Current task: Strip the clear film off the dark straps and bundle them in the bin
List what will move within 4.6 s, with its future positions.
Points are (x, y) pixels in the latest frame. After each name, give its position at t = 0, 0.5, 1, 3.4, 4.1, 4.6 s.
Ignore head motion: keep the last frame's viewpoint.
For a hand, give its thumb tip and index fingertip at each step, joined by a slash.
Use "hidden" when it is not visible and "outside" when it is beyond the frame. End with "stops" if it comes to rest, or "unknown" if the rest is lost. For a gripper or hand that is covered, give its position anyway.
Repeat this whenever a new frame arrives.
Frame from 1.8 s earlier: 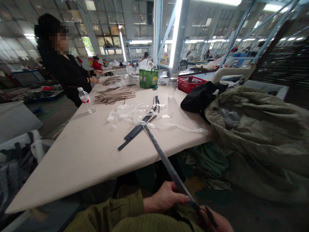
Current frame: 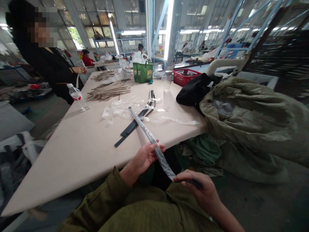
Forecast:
dark flat strap: (167, 168) (145, 180) (141, 201) outside hidden hidden
dark flat strap: (197, 184) (189, 165) (198, 128) (157, 146) (150, 166) (162, 161)
clear film sleeve: (155, 145) (137, 165) (141, 201) outside hidden hidden
left hand: (156, 144)/(159, 142) (140, 128)/(141, 126) (154, 167)/(156, 162) outside (121, 132)/(121, 130) (147, 120)/(147, 122)
right hand: (181, 181)/(176, 180) (180, 167)/(173, 169) (186, 130)/(177, 132) (149, 150)/(147, 155) (143, 167)/(141, 176) (157, 161)/(151, 167)

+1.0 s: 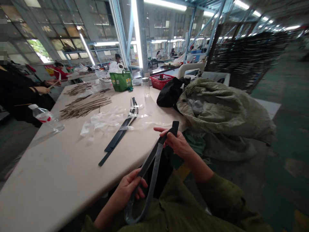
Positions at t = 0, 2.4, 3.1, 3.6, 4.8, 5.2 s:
dark flat strap: (133, 220) outside hidden hidden hidden hidden
dark flat strap: (175, 129) (144, 154) (140, 176) (151, 168) (124, 132) (119, 150)
clear film sleeve: (133, 220) outside hidden hidden hidden hidden
clear film sleeve: (152, 124) (152, 124) (152, 124) (152, 124) (117, 158) (111, 170)
left hand: (143, 177)/(146, 170) outside (104, 147)/(104, 145) (131, 128)/(132, 130) (115, 130)/(119, 131) (112, 126)/(115, 127)
right hand: (165, 133)/(158, 136) (136, 160)/(136, 165) (133, 180)/(133, 191) (145, 169)/(142, 177) (112, 144)/(116, 146) (111, 165)/(114, 165)

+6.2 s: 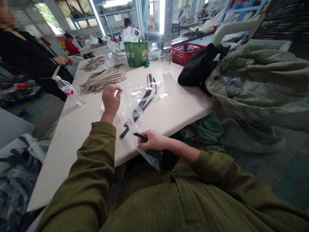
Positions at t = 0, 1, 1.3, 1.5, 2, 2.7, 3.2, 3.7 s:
dark flat strap: (141, 137) (155, 122) (155, 124) (158, 125) (162, 128) (188, 146) (180, 149) (194, 158)
clear film sleeve: (132, 124) (150, 136) (152, 135) (156, 132) (159, 122) (157, 121) (160, 122) (161, 121)
left hand: (119, 91)/(121, 92) (153, 135)/(156, 136) (159, 137)/(159, 136) (162, 144)/(161, 143) (173, 154)/(172, 152) (171, 136)/(169, 140) (179, 140)/(177, 142) (186, 147)/(185, 147)
right hand: (140, 147)/(140, 147) (151, 129)/(154, 132) (153, 131)/(155, 133) (156, 130)/(157, 132) (160, 132)/(162, 133) (178, 149)/(179, 158) (170, 152)/(172, 161) (199, 159)/(200, 170)

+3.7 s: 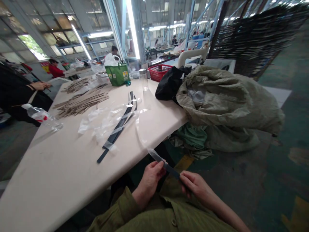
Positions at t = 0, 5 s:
dark flat strap: (173, 172) (163, 186)
clear film sleeve: (142, 137) (156, 174)
left hand: (163, 161)/(164, 162) (130, 127)/(133, 123)
right hand: (177, 173)/(181, 183) (209, 164)/(198, 166)

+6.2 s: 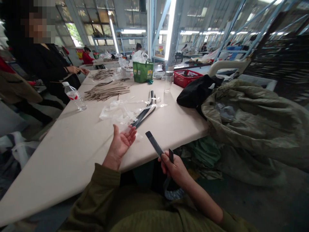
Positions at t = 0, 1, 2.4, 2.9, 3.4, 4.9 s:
dark flat strap: (168, 188) (154, 174) (139, 181) (142, 154) (133, 194) hidden
clear film sleeve: (170, 192) (155, 178) (139, 185) (140, 157) (137, 191) hidden
left hand: (115, 124)/(130, 127) (128, 134)/(131, 132) (148, 147)/(146, 143) (140, 157)/(143, 159) (116, 203)/(123, 193) (126, 154)/(123, 151)
right hand: (161, 154)/(159, 162) (147, 144)/(146, 151) (136, 131)/(133, 138) (146, 129)/(143, 141) (161, 123)/(160, 130) (153, 136)/(151, 138)

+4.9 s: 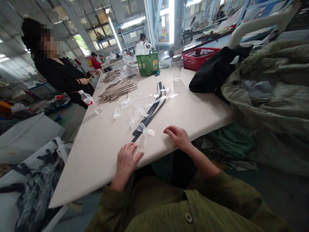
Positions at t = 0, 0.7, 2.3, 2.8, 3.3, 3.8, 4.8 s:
dark flat strap: (151, 118) (151, 118) (148, 122) (161, 116) (184, 167) (181, 167) (195, 174)
clear film sleeve: (144, 130) (146, 132) (87, 121) (112, 127) (126, 132) (133, 138) (141, 141)
left hand: (141, 150)/(138, 147) (143, 144)/(143, 146) (45, 124)/(53, 122) (117, 142)/(116, 138) (135, 139)/(137, 136) (146, 142)/(147, 142) (164, 155)/(164, 156)
right hand: (166, 130)/(164, 133) (153, 138)/(154, 140) (152, 118)/(152, 120) (156, 119)/(156, 120) (176, 166)/(175, 168) (180, 167)/(181, 177) (201, 176)/(196, 167)

